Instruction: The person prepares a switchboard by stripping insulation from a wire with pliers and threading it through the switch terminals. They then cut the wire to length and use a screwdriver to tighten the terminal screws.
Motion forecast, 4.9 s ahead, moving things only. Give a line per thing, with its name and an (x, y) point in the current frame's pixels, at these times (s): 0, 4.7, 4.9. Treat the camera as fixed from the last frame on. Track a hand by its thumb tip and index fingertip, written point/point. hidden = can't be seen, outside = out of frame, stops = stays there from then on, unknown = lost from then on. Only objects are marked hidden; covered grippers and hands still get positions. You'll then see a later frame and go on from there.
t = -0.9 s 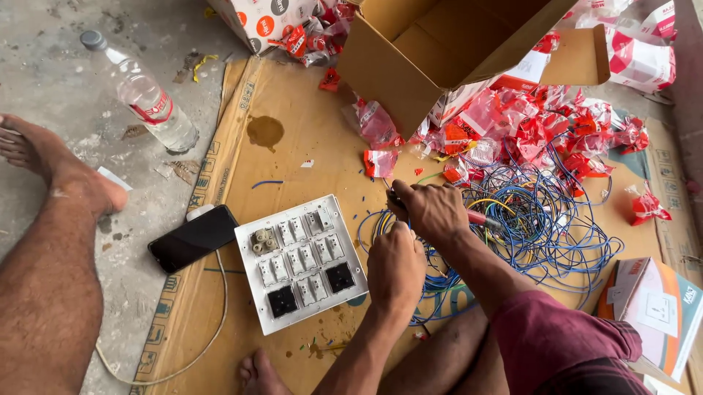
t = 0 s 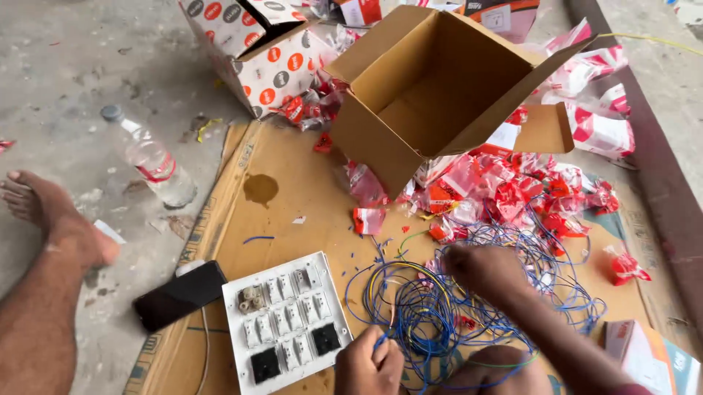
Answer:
red and black pliers: (461, 261) (457, 290) (457, 290)
blue wire with copper end: (382, 340) (398, 383) outside
left hand: (390, 343)/(376, 360) (108, 220)/(63, 223) (126, 218)/(81, 220)
right hand: (446, 265)/(454, 259) outside (410, 374)/(404, 381)

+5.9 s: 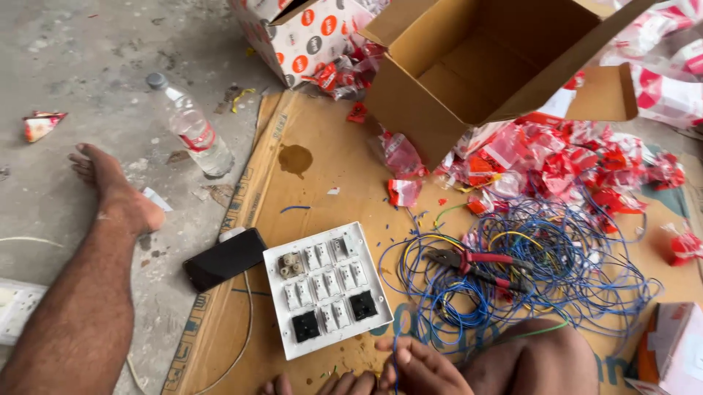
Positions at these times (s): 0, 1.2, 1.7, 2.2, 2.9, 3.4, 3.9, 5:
blue wire with copper end: (395, 362) hidden hidden (363, 302) (375, 303) (352, 275) (324, 287) (292, 311)
left hand: (367, 377)/(362, 384) (281, 346)/(273, 345) (243, 357)/(226, 356) (246, 282)/(240, 284) (242, 233)/(229, 237) (222, 214)/(210, 247) (190, 194)/(183, 240) (231, 217)/(246, 211)

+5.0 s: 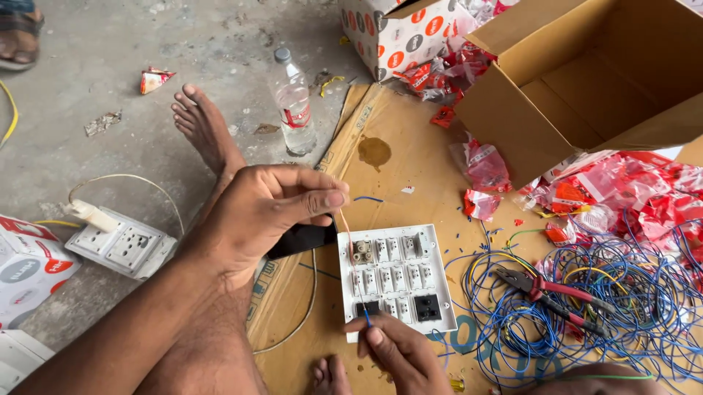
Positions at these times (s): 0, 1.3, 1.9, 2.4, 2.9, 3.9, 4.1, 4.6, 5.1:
blue wire with copper end: (362, 303) (357, 288) (373, 291) (385, 287) (375, 292) (373, 302) (374, 304) (374, 307) (365, 295)
left hand: (334, 199)/(342, 195) (327, 174)/(318, 178) (360, 233)/(364, 231) (349, 214)/(361, 220) (351, 217)/(358, 221) (338, 207)/(340, 213) (342, 212)/(356, 207) (347, 206)/(349, 212) (331, 190)/(327, 195)
right hand: (366, 338)/(352, 329) (364, 325)/(364, 325) (375, 321)/(374, 326) (385, 321)/(384, 326) (375, 326)/(374, 333) (380, 339)/(381, 343) (378, 343)/(380, 343) (381, 346)/(378, 342) (378, 334)/(392, 336)

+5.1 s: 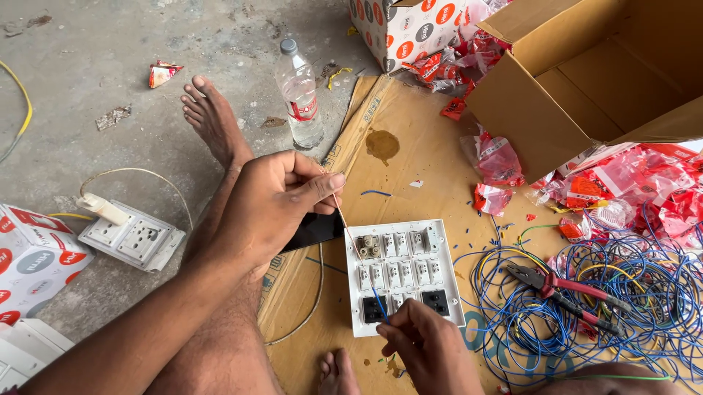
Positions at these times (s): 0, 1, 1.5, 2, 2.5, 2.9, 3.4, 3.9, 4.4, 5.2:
blue wire with copper end: (372, 287) (382, 300) (366, 284) (367, 272) (367, 287) (367, 281) (366, 278) (377, 284) (383, 286) (426, 271)
left hand: (337, 180)/(333, 185) (353, 202)/(357, 205) (332, 175)/(336, 172) (333, 170)/(321, 172) (342, 177)/(340, 187) (342, 176)/(331, 190) (341, 173)/(328, 183) (365, 217)/(373, 219) (363, 216)/(368, 228) (342, 228)/(337, 228)
right hand: (385, 327)/(399, 328) (384, 343)/(394, 342) (387, 329)/(380, 318) (378, 316)/(399, 318) (379, 326)/(391, 323) (383, 330)/(382, 321) (381, 323)/(402, 324) (387, 326)/(394, 329) (388, 327)/(393, 325) (462, 317)/(451, 308)

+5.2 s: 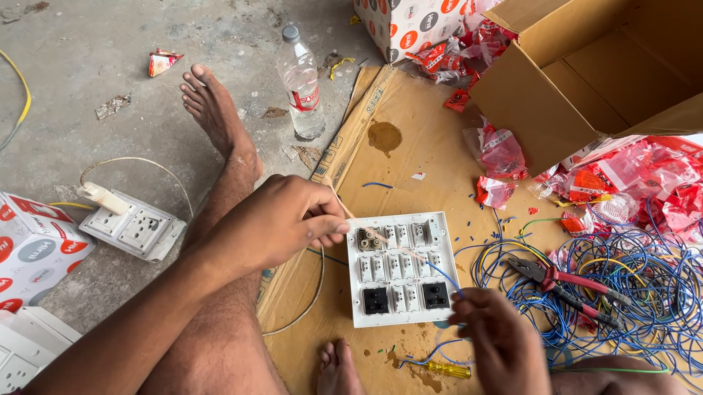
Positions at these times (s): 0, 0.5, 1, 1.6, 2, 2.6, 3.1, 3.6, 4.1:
blue wire with copper end: (428, 263) (379, 293) (400, 295) (420, 297) (432, 291) (430, 310) (396, 313) (411, 340) (407, 362)
left hand: (344, 221)/(339, 220) (296, 200)/(299, 178) (247, 147)/(240, 99) (365, 286)/(389, 246) (389, 266)/(417, 231) (379, 294)/(359, 276) (305, 372)/(292, 335) (324, 374)/(314, 358) (341, 384)/(340, 376)
right hand: (464, 309)/(454, 301) (437, 357)/(430, 345) (471, 361)/(464, 361) (483, 352)/(482, 343) (496, 352)/(491, 340) (466, 350)/(456, 327) (496, 309)/(494, 298) (522, 322)/(517, 304) (473, 353)/(462, 332)

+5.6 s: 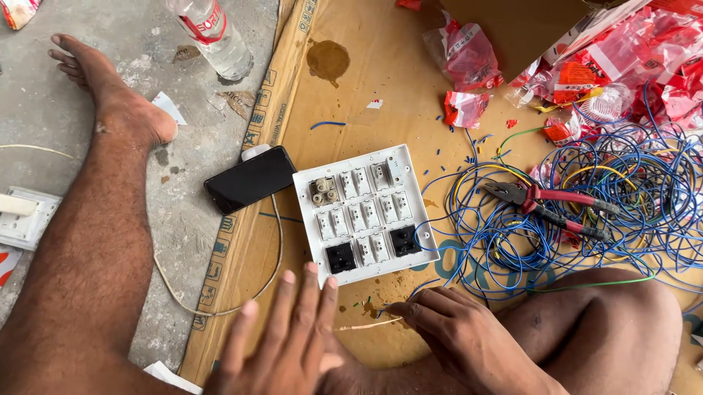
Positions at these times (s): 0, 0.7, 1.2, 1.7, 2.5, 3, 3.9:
blue wire with copper end: (401, 318) (394, 325) (381, 342) (390, 339) (389, 335) (371, 358) (372, 353)
left hand: (346, 353)/(333, 288) (351, 343)/(351, 334) (352, 337)/(342, 358) (347, 337)/(354, 307) (356, 339)/(356, 328) (352, 347)/(350, 360) (361, 378)/(358, 353)
right hand: (420, 331)/(394, 309) (418, 339)/(392, 307) (399, 358)/(374, 331) (397, 343)/(390, 337) (398, 340)/(393, 332) (383, 368)/(368, 341) (381, 362)/(377, 353)

